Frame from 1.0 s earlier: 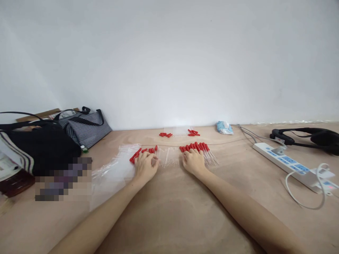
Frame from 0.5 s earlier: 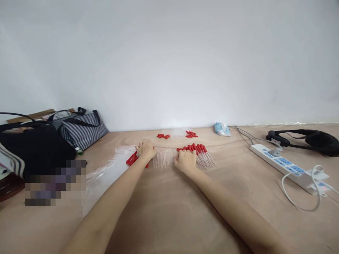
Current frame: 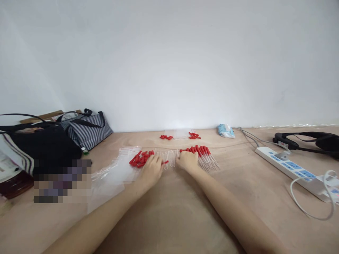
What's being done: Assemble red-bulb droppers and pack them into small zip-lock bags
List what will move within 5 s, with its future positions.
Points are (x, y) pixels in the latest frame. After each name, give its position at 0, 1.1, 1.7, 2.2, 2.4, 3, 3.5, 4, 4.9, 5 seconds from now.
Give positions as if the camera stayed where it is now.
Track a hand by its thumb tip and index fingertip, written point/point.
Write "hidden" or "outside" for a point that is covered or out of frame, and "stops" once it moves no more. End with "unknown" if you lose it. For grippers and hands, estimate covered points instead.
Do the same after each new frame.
red rubber bulb: (166, 162) (168, 180) (170, 186) (172, 169) (182, 152) hidden hidden hidden hidden hidden
clear glass dropper tube: hidden (177, 181) (177, 186) (180, 174) (185, 158) hidden hidden hidden hidden hidden
red rubber bulb: hidden (150, 165) (150, 165) (150, 165) (150, 165) (149, 163) (170, 186) (169, 179) (171, 189) (171, 190)
clear glass dropper tube: hidden hidden hidden hidden hidden hidden hidden (182, 179) (179, 188) (179, 189)
left hand: (163, 164)/(163, 166) (169, 180)/(171, 183) (173, 187)/(174, 191) (167, 177)/(167, 169) (151, 166)/(149, 161) (151, 164)/(150, 164) (168, 187)/(172, 181) (171, 180)/(172, 182) (175, 189)/(175, 193) (175, 190)/(175, 194)
right hand: (179, 157)/(182, 159) (183, 184)/(177, 183) (182, 186)/(179, 190) (184, 176)/(181, 179) (185, 161)/(183, 157) (177, 158)/(179, 160) (181, 158)/(183, 158) (190, 183)/(182, 180) (185, 189)/(181, 191) (184, 188)/(180, 191)

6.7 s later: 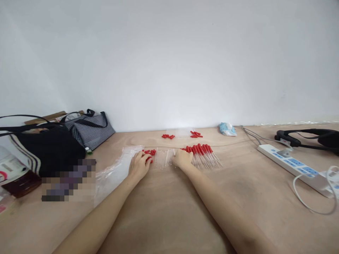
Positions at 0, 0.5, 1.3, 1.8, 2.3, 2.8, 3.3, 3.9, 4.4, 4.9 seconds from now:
red rubber bulb: (148, 159) (170, 177) (174, 178) (175, 185) (174, 175) (179, 150) hidden hidden hidden hidden
clear glass dropper tube: hidden (187, 168) (183, 180) (183, 184) (183, 177) hidden hidden hidden hidden hidden
red rubber bulb: hidden hidden hidden hidden hidden hidden (141, 161) (173, 171) (173, 175) (174, 183)
clear glass dropper tube: hidden hidden hidden hidden hidden hidden hidden (190, 170) (184, 175) (184, 182)
left hand: (150, 158)/(151, 158) (174, 179)/(172, 178) (177, 180)/(180, 181) (179, 185)/(181, 187) (174, 180)/(175, 170) (148, 161)/(145, 158) (146, 159)/(144, 158) (171, 174)/(175, 168) (176, 178)/(179, 174) (178, 183)/(180, 186)
right hand: (175, 156)/(177, 157) (196, 172)/(188, 168) (189, 182)/(184, 181) (188, 183)/(184, 185) (186, 179)/(184, 180) (180, 155)/(181, 155) (176, 157)/(176, 159) (197, 175)/(189, 170) (188, 180)/(181, 176) (190, 183)/(185, 185)

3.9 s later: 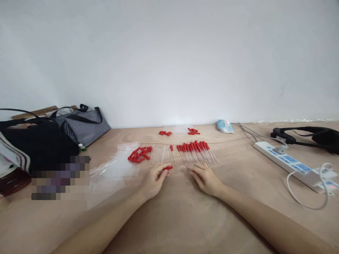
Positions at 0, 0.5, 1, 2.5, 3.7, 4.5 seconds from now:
red rubber bulb: (168, 168) (169, 172) (170, 181) hidden hidden hidden
clear glass dropper tube: (186, 167) (180, 172) (179, 179) hidden hidden hidden
red rubber bulb: hidden hidden hidden hidden (169, 172) (169, 181)
clear glass dropper tube: hidden hidden hidden hidden (181, 173) (179, 179)
left hand: (167, 171)/(171, 165) (171, 175)/(175, 171) (173, 180)/(175, 183) (148, 158)/(150, 157) (169, 173)/(174, 174) (174, 181)/(175, 185)
right hand: (192, 173)/(185, 167) (184, 177)/(177, 174) (186, 180)/(181, 182) (171, 152)/(172, 153) (186, 177)/(178, 173) (188, 176)/(178, 175)

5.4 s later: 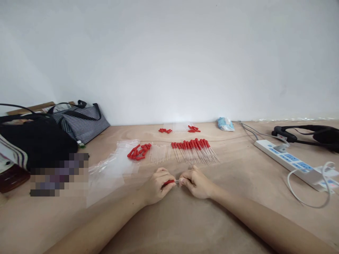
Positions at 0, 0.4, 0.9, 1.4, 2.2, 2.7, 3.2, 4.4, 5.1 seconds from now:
red rubber bulb: (169, 182) (170, 178) (168, 177) (179, 146) hidden hidden hidden hidden hidden
clear glass dropper tube: (178, 181) (178, 178) (179, 177) (184, 150) hidden hidden hidden hidden hidden
red-bulb dropper: (174, 151) (174, 151) (174, 151) (174, 151) (168, 146) (171, 145) (173, 150) hidden hidden
left hand: (175, 182)/(175, 186) (175, 179)/(175, 181) (172, 179)/(173, 179) (164, 171)/(162, 162) (163, 151)/(161, 149) (170, 146)/(167, 148) (167, 150)/(166, 154) (145, 145)/(143, 149) (163, 166)/(166, 162)
right hand: (181, 180)/(182, 189) (181, 176)/(182, 185) (185, 178)/(181, 178) (185, 150)/(183, 149) (181, 157)/(183, 157) (196, 162)/(194, 159) (197, 161)/(192, 162) (169, 150)/(169, 148) (186, 165)/(183, 166)

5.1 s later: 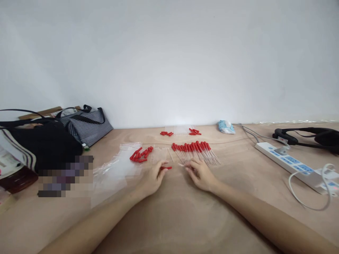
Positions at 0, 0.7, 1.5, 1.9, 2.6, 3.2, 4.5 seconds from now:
red rubber bulb: (167, 168) (170, 175) (171, 183) (171, 186) (185, 147) hidden hidden
clear glass dropper tube: (184, 166) (179, 174) (180, 181) (178, 185) (189, 154) hidden hidden
left hand: (165, 168)/(168, 164) (172, 177)/(176, 178) (174, 184)/(176, 187) (175, 186)/(175, 189) (157, 165)/(157, 160) (154, 147)/(149, 149) (171, 177)/(173, 178)
right hand: (188, 168)/(184, 168) (185, 178)/(182, 178) (186, 181)/(182, 182) (181, 183)/(181, 188) (188, 156)/(185, 153) (173, 155)/(174, 151) (186, 178)/(183, 180)

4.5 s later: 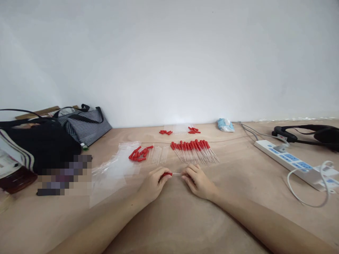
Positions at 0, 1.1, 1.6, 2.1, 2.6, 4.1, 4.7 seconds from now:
red rubber bulb: (167, 174) (169, 181) (170, 185) (193, 146) (187, 145) hidden hidden
clear glass dropper tube: (177, 174) (178, 180) (178, 184) (196, 153) (189, 152) hidden hidden
red rubber bulb: hidden hidden hidden hidden hidden (161, 163) (166, 174)
clear glass dropper tube: hidden hidden hidden hidden hidden (173, 152) (176, 173)
left hand: (170, 175)/(171, 177) (172, 181)/(174, 183) (174, 184)/(176, 187) (168, 179)/(171, 173) (168, 179)/(171, 173) (161, 164)/(163, 162) (166, 175)/(168, 175)
right hand: (184, 177)/(182, 178) (185, 180)/(181, 183) (182, 183)/(178, 186) (195, 153)/(193, 152) (189, 150)/(190, 149) (175, 157)/(173, 156) (183, 176)/(176, 174)

